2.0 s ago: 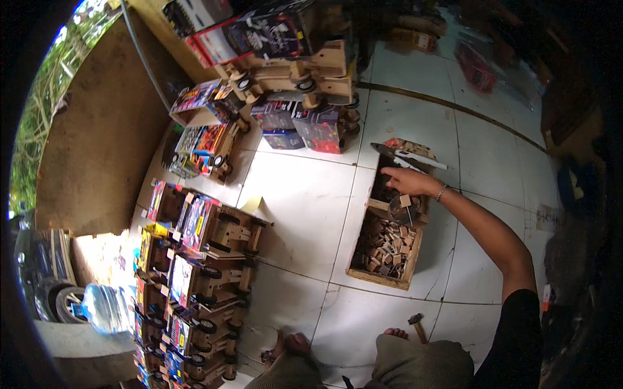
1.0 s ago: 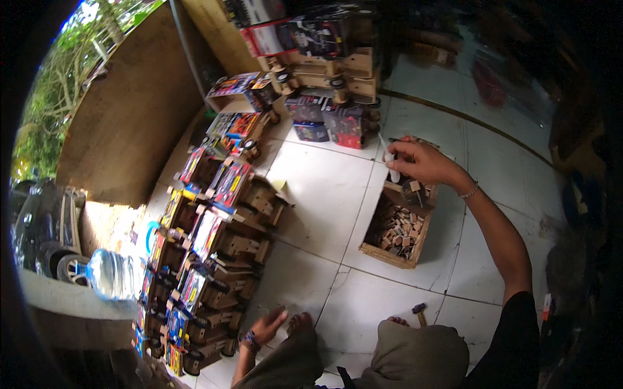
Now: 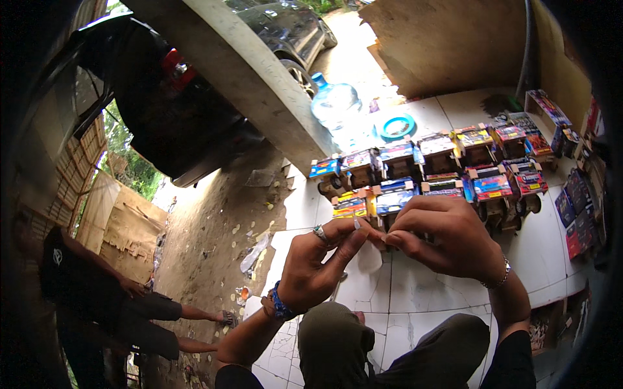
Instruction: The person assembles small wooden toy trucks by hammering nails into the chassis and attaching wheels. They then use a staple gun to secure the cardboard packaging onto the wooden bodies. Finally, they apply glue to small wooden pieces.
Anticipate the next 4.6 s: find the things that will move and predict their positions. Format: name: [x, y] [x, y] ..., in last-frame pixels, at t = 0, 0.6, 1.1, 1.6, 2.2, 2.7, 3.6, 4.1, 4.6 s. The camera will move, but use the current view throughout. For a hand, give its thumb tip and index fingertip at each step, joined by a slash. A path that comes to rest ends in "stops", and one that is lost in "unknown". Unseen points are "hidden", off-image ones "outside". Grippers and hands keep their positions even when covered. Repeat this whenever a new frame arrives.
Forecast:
small white glue bottle with long nozzle: [368, 255] hidden hidden [279, 267] [281, 268] [320, 261] [380, 279] [361, 234] [327, 209]
left hand: [361, 239]/[374, 235] [299, 250]/[307, 238] [310, 261]/[311, 245] [276, 252]/[288, 246] [292, 262]/[292, 248] [317, 264]/[319, 250] [377, 274]/[384, 258] [363, 234]/[368, 222] [328, 216]/[331, 204]
right hand: [395, 245]/[391, 229] [313, 231]/[303, 221] [302, 168]/[294, 166] [284, 225]/[274, 219] [288, 249]/[277, 236] [334, 219]/[319, 204] [470, 284]/[473, 278] [429, 230]/[420, 227] [392, 214]/[391, 217]

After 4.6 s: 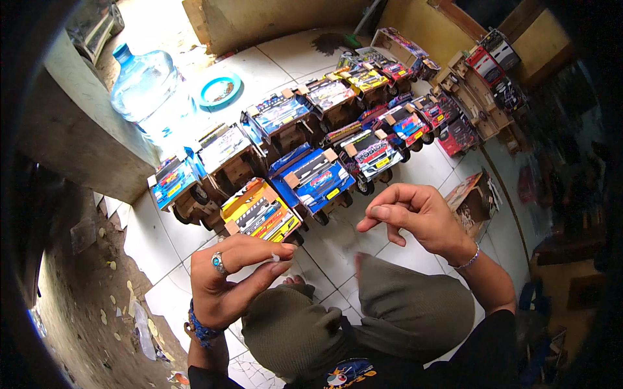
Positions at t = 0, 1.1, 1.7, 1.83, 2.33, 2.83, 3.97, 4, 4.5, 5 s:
small white glue bottle with long nozzle: [277, 260] [294, 242] [291, 245] [290, 246] [290, 244] [292, 243] [296, 236] [296, 234] [321, 234] [388, 167]
left hand: [284, 268]/[286, 248] [290, 249]/[285, 226] [279, 250]/[274, 236] [279, 251]/[273, 237] [283, 255]/[279, 230] [285, 254]/[281, 231] [286, 254]/[274, 237] [286, 256]/[273, 237] [303, 265]/[291, 242] [285, 302]/[300, 300]
right hand: [378, 208]/[367, 212] [322, 208]/[316, 218] [324, 207]/[310, 213] [324, 207]/[311, 212] [326, 207]/[320, 211] [333, 203]/[325, 205] [331, 227]/[313, 210] [331, 231]/[311, 211] [329, 260]/[308, 233] [383, 175]/[382, 161]

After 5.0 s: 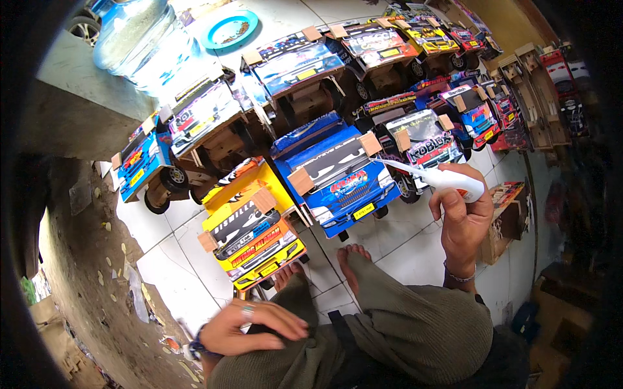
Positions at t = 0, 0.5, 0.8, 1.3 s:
small white glue bottle with long nozzle: [450, 181] [412, 219] [408, 219] [405, 221]
left hand: [274, 342]/[293, 335] [315, 281]/[311, 285] [318, 275]/[314, 280] [217, 253]/[215, 226]
right hand: [441, 193]/[443, 167] [380, 231]/[407, 199] [374, 232]/[400, 200] [378, 234]/[400, 193]

